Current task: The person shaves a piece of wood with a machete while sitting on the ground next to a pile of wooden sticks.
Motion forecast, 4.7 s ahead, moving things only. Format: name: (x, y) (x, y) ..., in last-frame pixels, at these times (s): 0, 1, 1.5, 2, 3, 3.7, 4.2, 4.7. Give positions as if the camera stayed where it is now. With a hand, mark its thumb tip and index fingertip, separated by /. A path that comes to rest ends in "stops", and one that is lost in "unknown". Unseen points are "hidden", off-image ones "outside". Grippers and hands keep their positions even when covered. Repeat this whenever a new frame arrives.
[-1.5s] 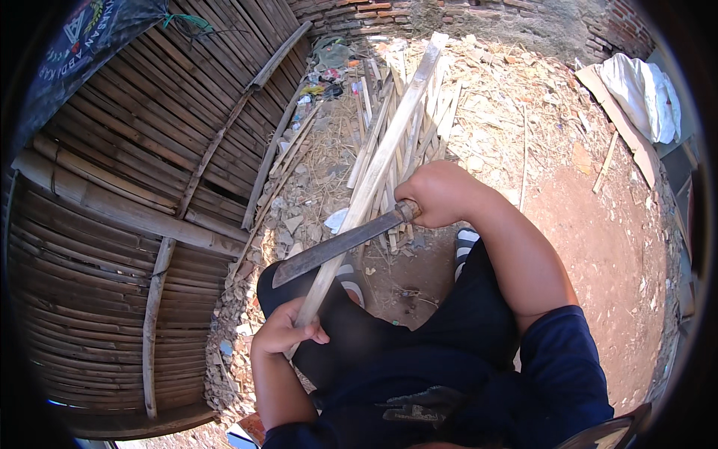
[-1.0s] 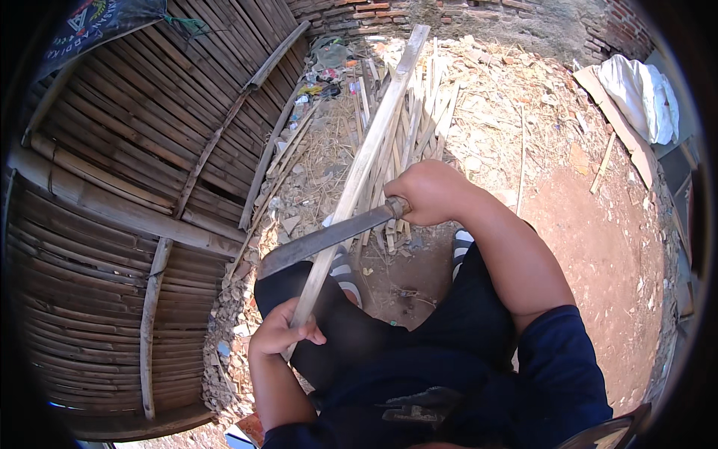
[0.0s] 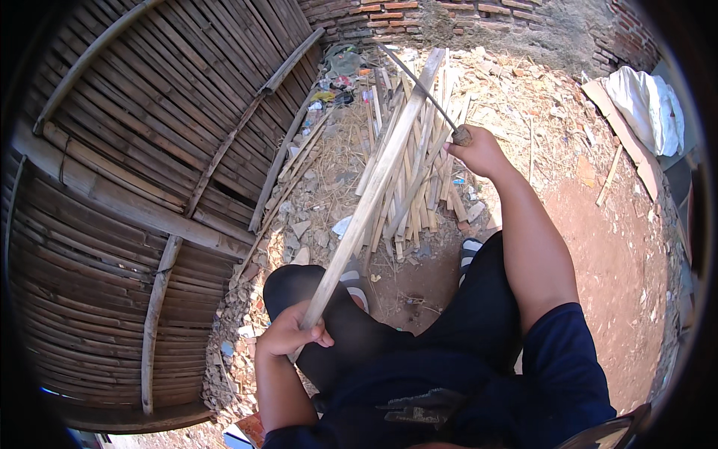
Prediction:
machete: (426, 93) (356, 222) (359, 224) (380, 141) (417, 95) (426, 93) (390, 128) (356, 258)
right hand: (442, 150)/(451, 142) (426, 200)/(426, 190) (426, 205)/(428, 189) (438, 173)/(446, 164) (438, 152)/(451, 147) (443, 148)/(452, 142) (433, 173)/(439, 164) (420, 224)/(415, 208)

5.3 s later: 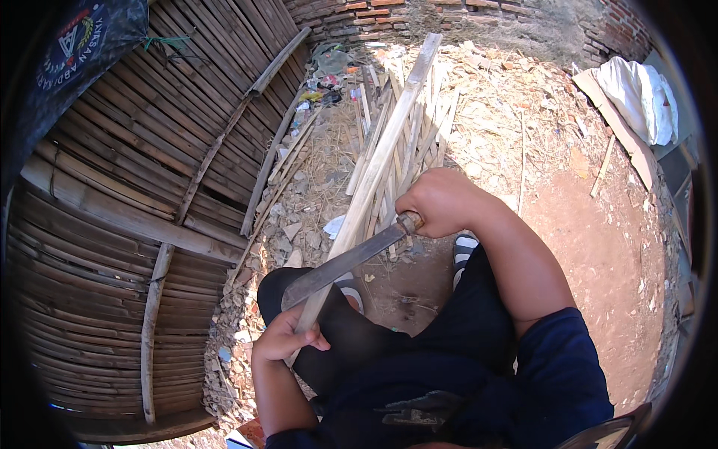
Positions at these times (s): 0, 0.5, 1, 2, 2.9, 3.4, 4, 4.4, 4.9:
machete: (351, 258) (355, 192) (378, 129) (350, 175) (379, 119) (408, 104) (417, 99) (359, 223) (356, 243)
right hand: (416, 223)/(418, 205) (423, 194)/(428, 180) (434, 169)/(435, 159) (415, 191)/(418, 180) (420, 167)/(427, 156) (429, 156)/(437, 148) (437, 154)/(445, 148) (422, 202)/(422, 188) (420, 210)/(418, 197)

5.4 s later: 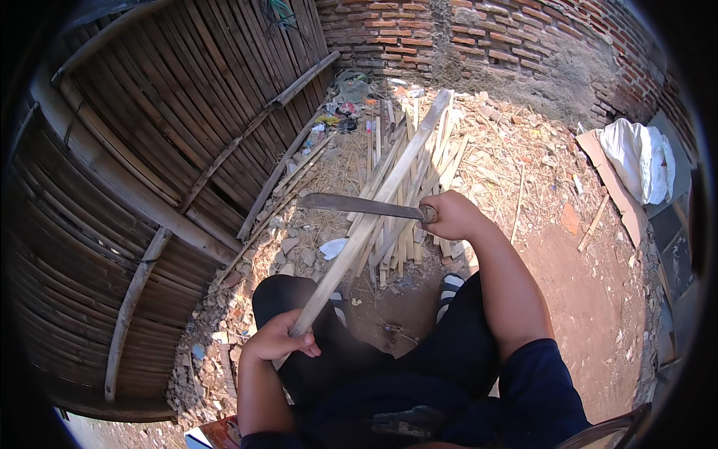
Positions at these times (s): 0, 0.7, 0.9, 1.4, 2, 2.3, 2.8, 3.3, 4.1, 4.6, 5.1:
machete: (370, 207) (354, 260) (420, 161) (364, 251) (364, 252) (434, 134) (423, 152) (373, 222) (427, 150) (403, 168) (372, 223)
long pale wooden slat: (372, 217) (377, 225) (376, 222) (384, 228) (378, 219) (374, 217) (370, 222) (382, 223) (374, 223) (374, 225) (382, 224)
left hand: (314, 338)/(312, 330) (316, 341)/(318, 326) (321, 339)/(323, 321) (319, 340)/(323, 324) (315, 339)/(316, 329) (316, 336)/(316, 326) (318, 336)/(321, 318) (318, 339)/(318, 328) stops
right hand: (424, 228)/(426, 216) (417, 253)/(416, 238) (442, 210)/(446, 201) (423, 244)/(424, 227) (426, 239)/(426, 223) (446, 194)/(453, 188) (439, 202)/(446, 195) (426, 232)/(428, 218) (442, 197)/(449, 189) (435, 213)/(441, 203) (427, 235)/(428, 220)

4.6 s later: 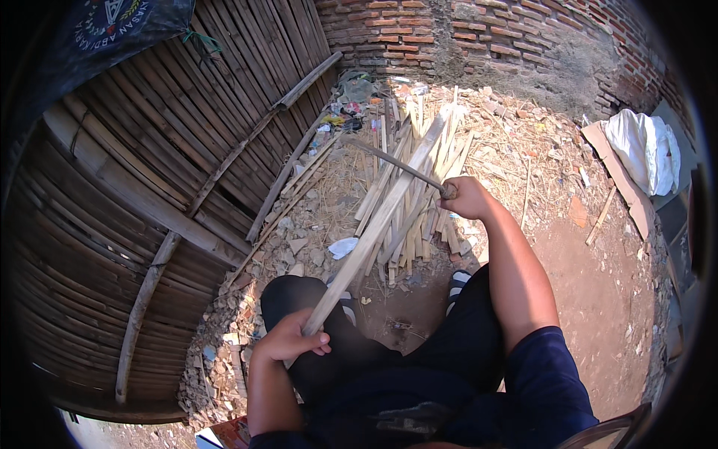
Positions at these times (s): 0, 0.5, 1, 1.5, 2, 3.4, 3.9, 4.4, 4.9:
machete: (404, 167) (375, 222) (364, 247) (377, 205) (424, 152) (376, 210) (420, 152) (420, 153) (399, 180)
right hand: (437, 210)/(443, 200) (430, 232)/(431, 217) (425, 245)/(427, 229) (430, 227)/(433, 212) (444, 198)/(449, 189) (427, 233)/(428, 217) (445, 198)/(452, 191) (445, 199)/(450, 193) (439, 215)/(442, 205)

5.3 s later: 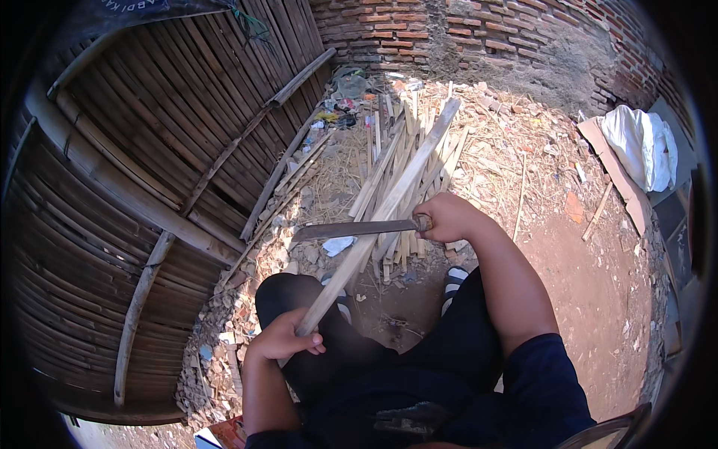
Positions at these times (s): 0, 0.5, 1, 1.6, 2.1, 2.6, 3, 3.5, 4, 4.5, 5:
machete: (362, 228) (385, 184) (414, 158) (414, 159) (397, 172) (363, 235) (390, 187) (411, 157) (410, 159) (365, 230) (364, 227)
right hand: (422, 238)/(424, 223) (430, 217)/(433, 202) (440, 200)/(445, 188) (437, 201)/(442, 189) (436, 215)/(437, 198) (422, 241)/(422, 225) (434, 222)/(436, 204) (444, 200)/(450, 187) (439, 200)/(445, 186) (422, 235)/(425, 219) (422, 241)/(421, 223)

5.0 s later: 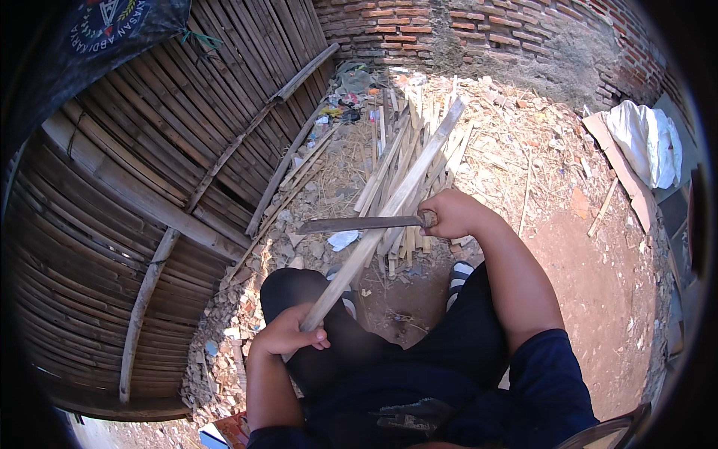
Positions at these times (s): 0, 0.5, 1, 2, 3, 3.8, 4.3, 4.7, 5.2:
machete: (368, 222) (407, 161) (400, 167) (371, 217) (417, 155) (410, 162) (407, 165) (383, 198) (394, 190)
right hand: (426, 236)/(425, 218) (443, 202)/(448, 189) (438, 206)/(442, 193) (428, 231)/(427, 214) (445, 195)/(452, 179) (443, 196)/(449, 183) (444, 200)/(450, 186) (437, 222)/(435, 201) (444, 216)/(444, 196)

